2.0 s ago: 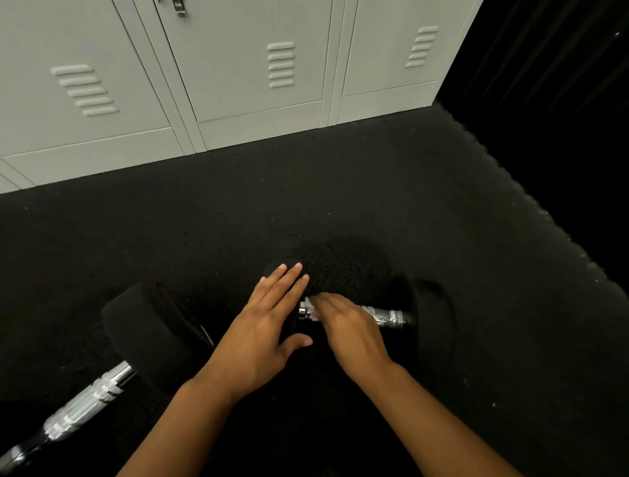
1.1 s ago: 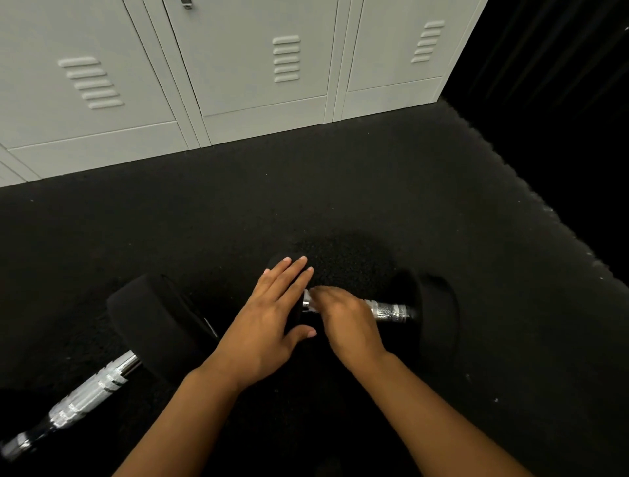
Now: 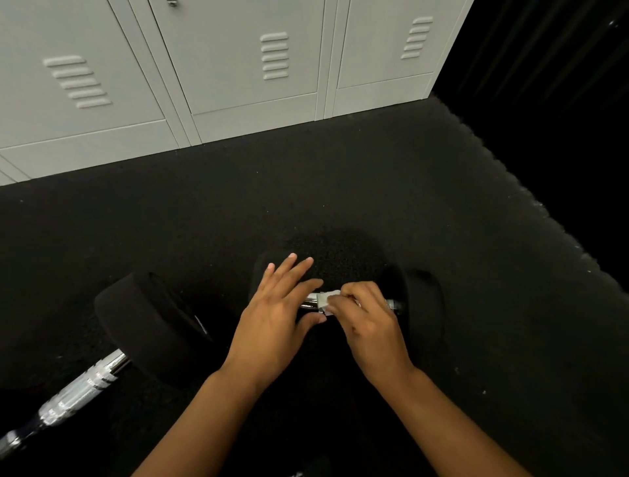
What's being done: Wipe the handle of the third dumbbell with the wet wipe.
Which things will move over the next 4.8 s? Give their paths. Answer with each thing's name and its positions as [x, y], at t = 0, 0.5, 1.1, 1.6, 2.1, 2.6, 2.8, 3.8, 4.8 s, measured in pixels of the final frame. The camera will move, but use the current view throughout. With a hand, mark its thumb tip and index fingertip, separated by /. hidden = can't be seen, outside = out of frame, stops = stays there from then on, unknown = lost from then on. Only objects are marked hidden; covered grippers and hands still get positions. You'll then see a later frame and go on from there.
white wet wipe: [329, 301] [346, 298] [354, 300] [355, 304] [360, 297] [355, 291] [355, 298] [359, 304] [361, 306]
left hand: [324, 313]/[321, 277] [333, 301]/[332, 301] [353, 294]/[359, 268] [339, 317]/[354, 294] [353, 293]/[360, 288] [356, 280]/[343, 285] [347, 302]/[350, 298] [347, 310]/[358, 294] [334, 313]/[362, 292]
right hand: [334, 301]/[333, 303] [393, 284]/[386, 270] [405, 292]/[397, 274] [406, 293]/[397, 275] [405, 297]/[398, 278] [404, 296]/[397, 277] [404, 295]/[396, 277] [406, 292]/[409, 266] [406, 292]/[408, 267]

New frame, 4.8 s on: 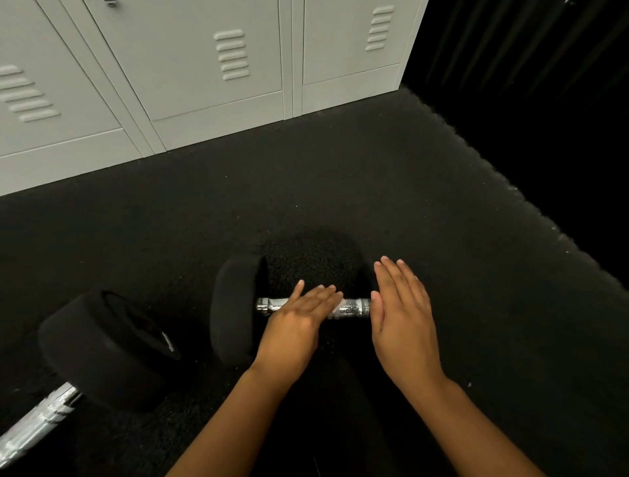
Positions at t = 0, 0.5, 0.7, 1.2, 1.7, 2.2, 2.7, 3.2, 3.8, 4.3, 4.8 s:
white wet wipe: [336, 308] [337, 307] [342, 304] [354, 296] [356, 297] [358, 298] [360, 299] [361, 303] [345, 307] [337, 290] hidden
left hand: [308, 317]/[336, 293] [325, 318]/[338, 303] [331, 307]/[343, 297] [343, 293]/[348, 289] [349, 295]/[355, 290] [350, 317]/[361, 304] [360, 304]/[359, 297] [350, 315]/[360, 297] [340, 312]/[343, 302] [312, 311]/[312, 287] [267, 320]/[265, 280]
right hand: [377, 289]/[379, 263] [378, 292]/[381, 264] [377, 292]/[380, 264] [377, 290]/[381, 264] [377, 287]/[380, 263] [378, 293]/[380, 266] [377, 290]/[380, 264] [377, 286]/[379, 262] [371, 290]/[371, 265] [347, 313]/[346, 296] [330, 343]/[336, 305]

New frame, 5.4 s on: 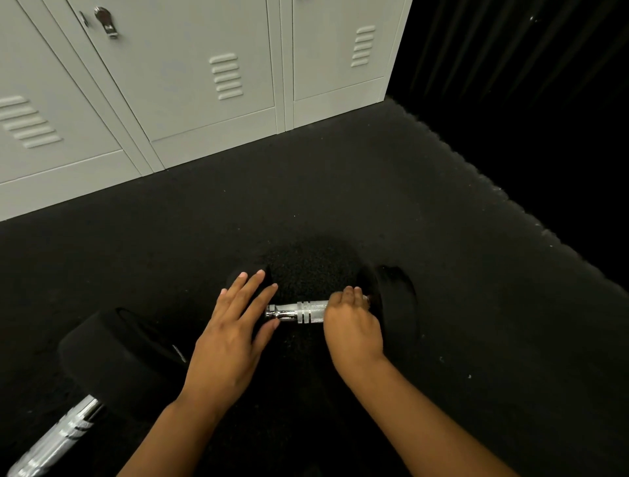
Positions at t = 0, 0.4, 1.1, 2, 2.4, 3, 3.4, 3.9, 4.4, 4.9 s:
white wet wipe: hidden hidden [345, 302] [332, 302] [326, 302] [312, 307] [309, 309] [314, 307] [298, 311] [291, 315]
right hand: [341, 347]/[346, 320] [349, 337]/[349, 317] [351, 358]/[354, 317] [343, 332]/[340, 300] [337, 340]/[326, 313] [322, 342]/[312, 311] [315, 315]/[306, 300] [321, 321]/[311, 300] [307, 326]/[298, 308] [281, 322]/[274, 301]

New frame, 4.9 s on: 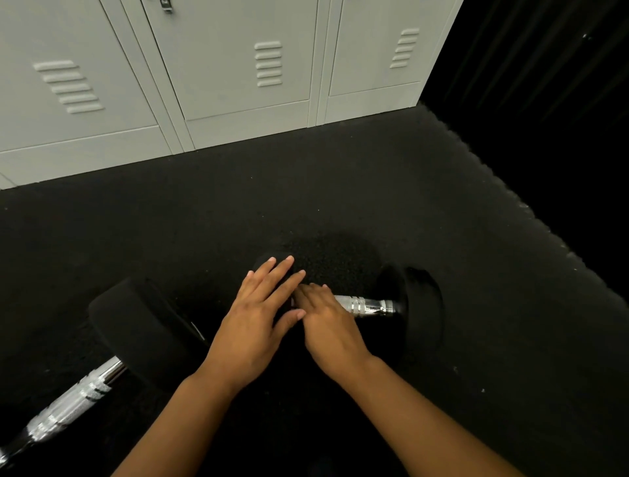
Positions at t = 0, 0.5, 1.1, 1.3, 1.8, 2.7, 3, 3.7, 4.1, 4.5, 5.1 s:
white wet wipe: [312, 306] [304, 309] [295, 306] [295, 306] [296, 306] [345, 301] [344, 301] [336, 303] [331, 303] [336, 296] [354, 300]
left hand: [304, 310]/[305, 266] [301, 325]/[301, 283] [305, 328]/[307, 275] [305, 328]/[306, 275] [305, 329]/[306, 276] [303, 331]/[307, 273] [304, 332]/[307, 274] [303, 332]/[307, 275] [320, 321]/[318, 280] [325, 320]/[321, 306] [345, 299]/[361, 265]
right hand: [303, 312]/[296, 290] [316, 316]/[304, 296] [307, 312]/[298, 298] [302, 297]/[298, 290] [309, 314]/[298, 297] [357, 332]/[354, 313] [352, 341]/[349, 314] [312, 320]/[312, 297] [335, 309]/[335, 313] [339, 306]/[332, 297] [401, 300]/[400, 272]

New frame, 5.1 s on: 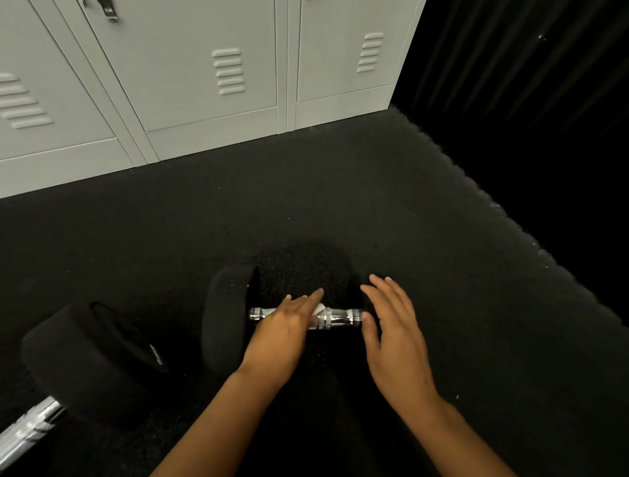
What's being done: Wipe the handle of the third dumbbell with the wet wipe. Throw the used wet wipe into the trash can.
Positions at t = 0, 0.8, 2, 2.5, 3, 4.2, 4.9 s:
white wet wipe: [318, 313] [338, 313] [352, 317] [351, 313] [355, 316] hidden hidden
left hand: [310, 313]/[325, 276] [321, 317]/[337, 296] [339, 341]/[352, 322] [342, 316]/[352, 290] [339, 334]/[352, 312] unknown

